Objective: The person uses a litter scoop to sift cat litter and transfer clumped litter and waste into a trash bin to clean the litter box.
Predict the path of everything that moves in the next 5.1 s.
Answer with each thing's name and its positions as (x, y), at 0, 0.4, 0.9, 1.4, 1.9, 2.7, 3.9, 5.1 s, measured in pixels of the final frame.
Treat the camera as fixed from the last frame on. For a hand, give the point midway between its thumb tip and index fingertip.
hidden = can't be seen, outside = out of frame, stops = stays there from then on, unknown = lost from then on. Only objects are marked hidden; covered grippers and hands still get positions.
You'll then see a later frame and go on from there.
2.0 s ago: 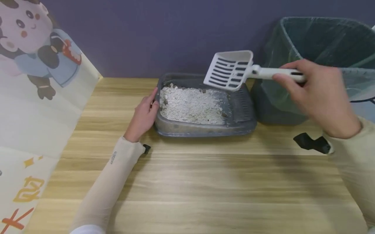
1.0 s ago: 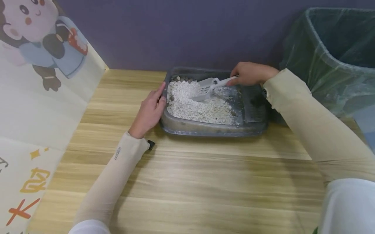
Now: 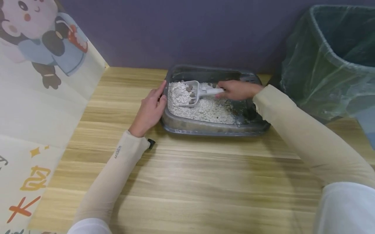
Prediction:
white slotted litter scoop: (195, 92) (206, 88) (216, 86) (218, 82) (216, 91) (220, 94) (210, 88) (211, 93)
right hand: (220, 95) (236, 94) (242, 102) (243, 102) (243, 101) (244, 98) (239, 101) (238, 102)

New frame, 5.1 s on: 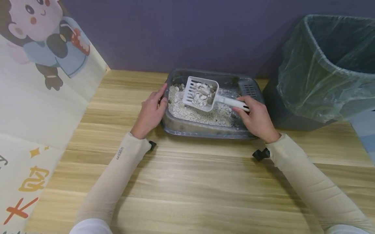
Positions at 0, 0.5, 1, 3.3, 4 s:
white slotted litter scoop: (211, 96) (211, 93) (212, 92) hidden (222, 88)

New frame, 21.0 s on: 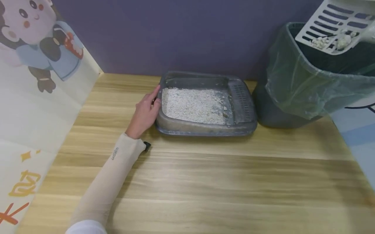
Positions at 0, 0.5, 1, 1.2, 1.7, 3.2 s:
white slotted litter scoop: hidden hidden hidden (221, 101) (193, 116) (200, 95)

